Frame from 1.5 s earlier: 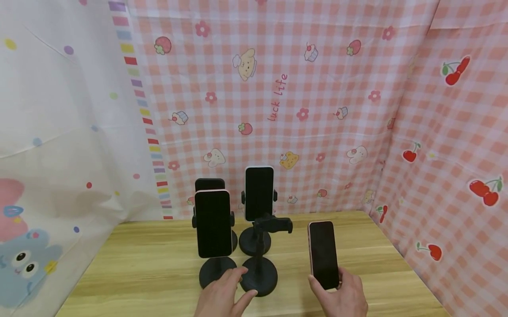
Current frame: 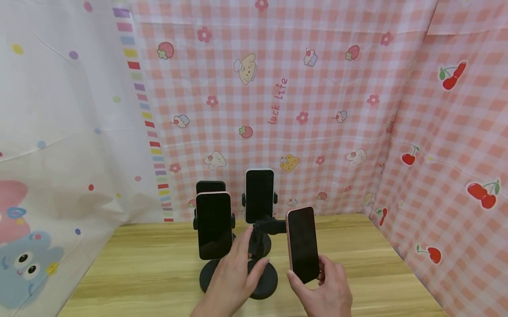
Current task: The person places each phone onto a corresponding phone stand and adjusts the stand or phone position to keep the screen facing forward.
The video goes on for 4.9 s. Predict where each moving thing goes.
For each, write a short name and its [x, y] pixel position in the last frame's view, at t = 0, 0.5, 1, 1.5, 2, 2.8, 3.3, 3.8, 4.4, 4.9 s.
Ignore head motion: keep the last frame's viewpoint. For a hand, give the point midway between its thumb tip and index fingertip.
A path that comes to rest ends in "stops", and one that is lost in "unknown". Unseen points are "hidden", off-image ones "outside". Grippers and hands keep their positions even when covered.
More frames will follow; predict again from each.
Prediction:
pink-edged smartphone: [302, 245] [286, 239] [275, 235] [274, 230] [282, 225] [284, 222] stops
black phone stand with round base: [260, 256] [260, 256] [259, 269] [259, 269] [262, 268] [263, 268] [262, 267] [262, 266] [263, 266] [266, 268]
left hand: [259, 238] [260, 229] [262, 225] [263, 227] [269, 226] [272, 228] [274, 231] [273, 230] [272, 229] [271, 225]
right hand: [297, 258] [283, 252] [273, 249] [273, 244] [277, 238] [280, 235] stops

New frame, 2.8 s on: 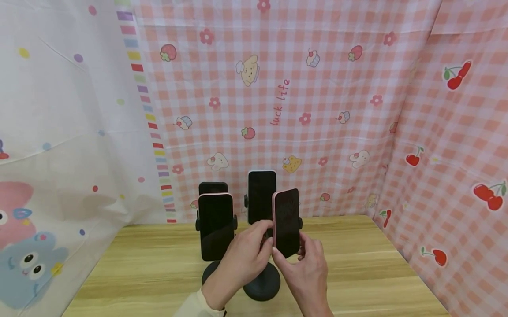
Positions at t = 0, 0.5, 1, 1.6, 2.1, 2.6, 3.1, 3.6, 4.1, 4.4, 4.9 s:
pink-edged smartphone: [287, 224] [287, 224] [287, 223] [287, 222] [287, 222] [285, 222] [282, 224] [278, 225] [273, 226] [271, 225] [268, 224]
left hand: [274, 229] [276, 232] [276, 232] [274, 230] [273, 226] [272, 225] [267, 222] [261, 220] [260, 224] [257, 224] [254, 223]
right hand: [283, 237] [281, 237] [282, 236] [281, 235] [283, 235] [285, 233] [292, 218] [286, 220] [283, 220] [281, 221] [278, 220]

